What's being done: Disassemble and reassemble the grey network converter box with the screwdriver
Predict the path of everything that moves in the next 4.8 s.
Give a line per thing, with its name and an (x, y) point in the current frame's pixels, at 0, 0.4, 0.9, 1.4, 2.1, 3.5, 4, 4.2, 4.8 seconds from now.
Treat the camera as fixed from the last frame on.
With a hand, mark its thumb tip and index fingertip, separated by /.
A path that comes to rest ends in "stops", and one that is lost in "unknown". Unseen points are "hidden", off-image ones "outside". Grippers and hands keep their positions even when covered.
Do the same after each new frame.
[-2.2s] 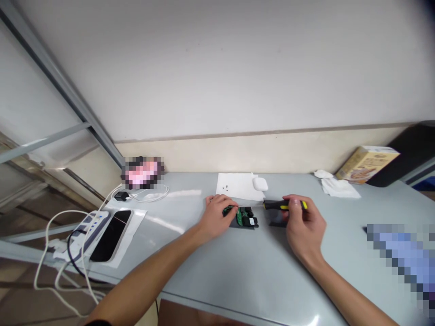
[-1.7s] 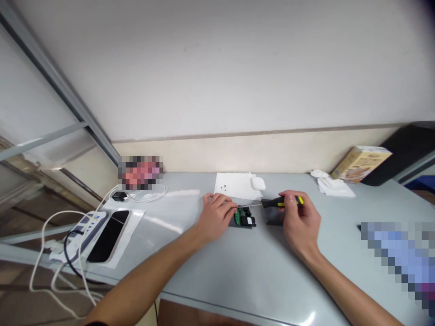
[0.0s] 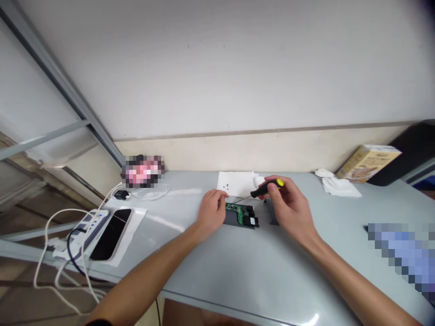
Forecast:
black and yellow screwdriver: (262, 190) (256, 192) (247, 189) (235, 185) (230, 185) (242, 182) (239, 186) (238, 185) (243, 191)
right hand: (268, 185)/(265, 181) (261, 187)/(259, 183) (248, 184)/(244, 178) (238, 182)/(228, 184) (226, 181)/(231, 182) (249, 163)/(236, 167) (243, 171)/(233, 176) (242, 172)/(235, 176) (245, 182)/(241, 187)

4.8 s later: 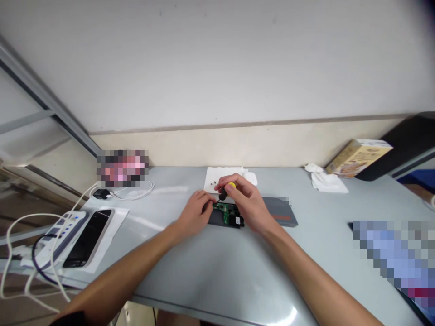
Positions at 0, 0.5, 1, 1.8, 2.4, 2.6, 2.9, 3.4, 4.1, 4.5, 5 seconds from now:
black and yellow screwdriver: (224, 193) (229, 188) (240, 189) (231, 190) (239, 191) (230, 189) (230, 193) (229, 188) (235, 190) (246, 186) (270, 192)
grey converter box cover: (277, 211) (277, 211) (277, 211) (277, 211) (277, 211) (277, 211) (277, 211) (277, 211) (277, 211) (277, 211) (265, 214)
right hand: (226, 183)/(223, 188) (239, 173)/(226, 176) (233, 177)/(233, 180) (239, 177)/(223, 180) (232, 178)/(231, 181) (240, 174)/(224, 173) (229, 183)/(232, 193) (239, 174)/(225, 173) (235, 176)/(244, 180) (254, 165)/(260, 174) (251, 203)/(253, 192)

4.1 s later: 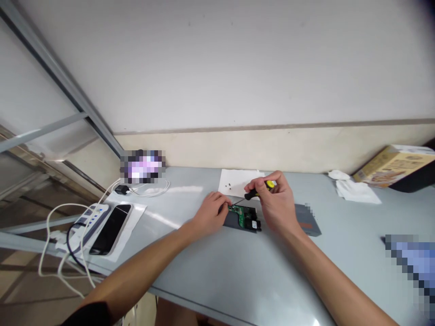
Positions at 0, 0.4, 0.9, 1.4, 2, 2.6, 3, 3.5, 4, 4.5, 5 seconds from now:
black and yellow screwdriver: (255, 192) (267, 189) (292, 197) (294, 211) (264, 222) (261, 221) (260, 222) (337, 193) (303, 187) (272, 189) (262, 193)
converter box base with circuit board: (242, 217) (242, 217) (241, 217) (239, 218) (236, 218) (231, 218) (231, 218) (250, 223) (247, 216) stops
grey converter box cover: (304, 219) (304, 219) (286, 219) (281, 217) (253, 222) (248, 220) (246, 221) (254, 217) (248, 207) stops
left hand: (226, 203)/(232, 208) (226, 204)/(234, 207) (226, 203)/(235, 205) (234, 233)/(243, 206) (243, 242)/(246, 208) (242, 240)/(246, 203) (244, 239)/(247, 208) (241, 222)/(243, 212) (234, 205)/(227, 218) (235, 205)/(230, 216) (226, 197)/(232, 208)
right hand: (256, 178)/(264, 183) (278, 167)/(281, 177) (271, 207)/(272, 196) (281, 224)/(271, 207) (259, 236)/(250, 222) (251, 230)/(245, 219) (248, 225)/(243, 218) (372, 175)/(342, 178) (325, 173)/(307, 181) (286, 184)/(275, 185) (270, 192)/(264, 188)

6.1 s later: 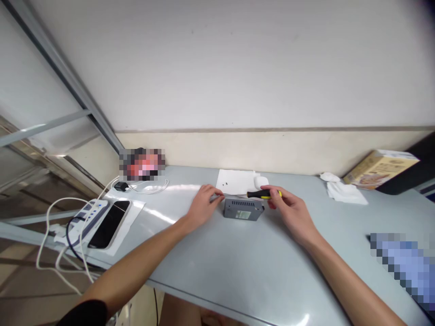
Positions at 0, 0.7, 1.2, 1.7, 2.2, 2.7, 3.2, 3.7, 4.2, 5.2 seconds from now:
black and yellow screwdriver: (258, 194) (258, 196) (260, 193) (298, 184) (304, 191) (292, 188) (298, 185) (256, 186) (257, 186) (259, 186)
tiny black screw: hidden hidden hidden (250, 193) (263, 207) (266, 205) hidden hidden hidden hidden
left hand: (222, 197)/(223, 198) (221, 198)/(223, 200) (222, 197)/(227, 200) (222, 196)/(230, 191) (234, 212)/(246, 207) (235, 213)/(249, 208) (236, 214)/(255, 209) (217, 191)/(225, 183) (220, 196)/(223, 187) (221, 197)/(226, 190)
right hand: (270, 189)/(260, 190) (269, 189)/(260, 191) (270, 189)/(264, 186) (281, 191)/(272, 182) (330, 178)/(311, 180) (307, 185)/(287, 172) (318, 171)/(302, 176) (265, 185)/(260, 181) (269, 185)/(261, 180) (274, 183)/(265, 180)

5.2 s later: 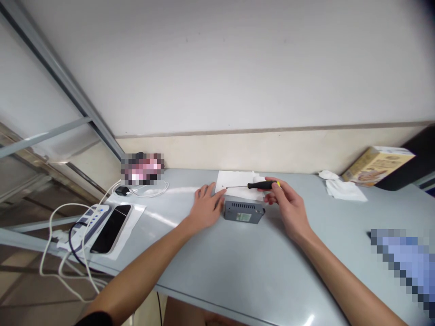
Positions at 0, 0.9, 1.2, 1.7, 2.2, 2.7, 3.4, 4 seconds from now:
black and yellow screwdriver: (258, 186) (261, 186) (267, 184) (267, 185) (265, 186) (262, 189) (268, 186) (268, 186)
left hand: (221, 198)/(226, 191) (222, 194)/(222, 195) (224, 191)/(225, 191) (226, 188)/(228, 189) (229, 190)/(228, 191) (232, 192)/(232, 193) stops
right hand: (272, 182)/(264, 180) (277, 181)/(267, 180) (287, 180)/(274, 180) (286, 180)/(275, 179) (283, 181)/(272, 181) (278, 183)/(267, 182) (284, 180)/(274, 181) (286, 180)/(275, 182)

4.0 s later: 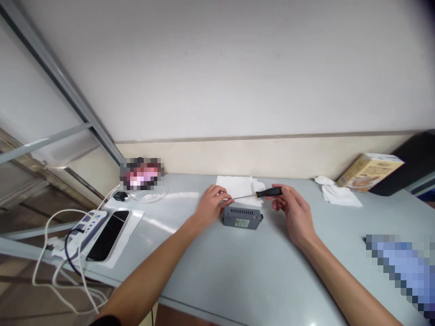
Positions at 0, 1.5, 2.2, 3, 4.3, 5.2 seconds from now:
black and yellow screwdriver: (266, 192) (278, 189) (277, 193) (271, 198) (285, 190) (286, 190)
tiny black screw: hidden (224, 196) hidden hidden (248, 198) hidden
left hand: (232, 199)/(233, 201) (220, 188)/(222, 197) (235, 213)/(234, 210) (236, 213)/(236, 211) stops
right hand: (283, 186)/(273, 188) (298, 183)/(285, 183) (297, 184)/(282, 186) (289, 187)/(275, 189) (302, 183)/(292, 185) (302, 183)/(293, 185)

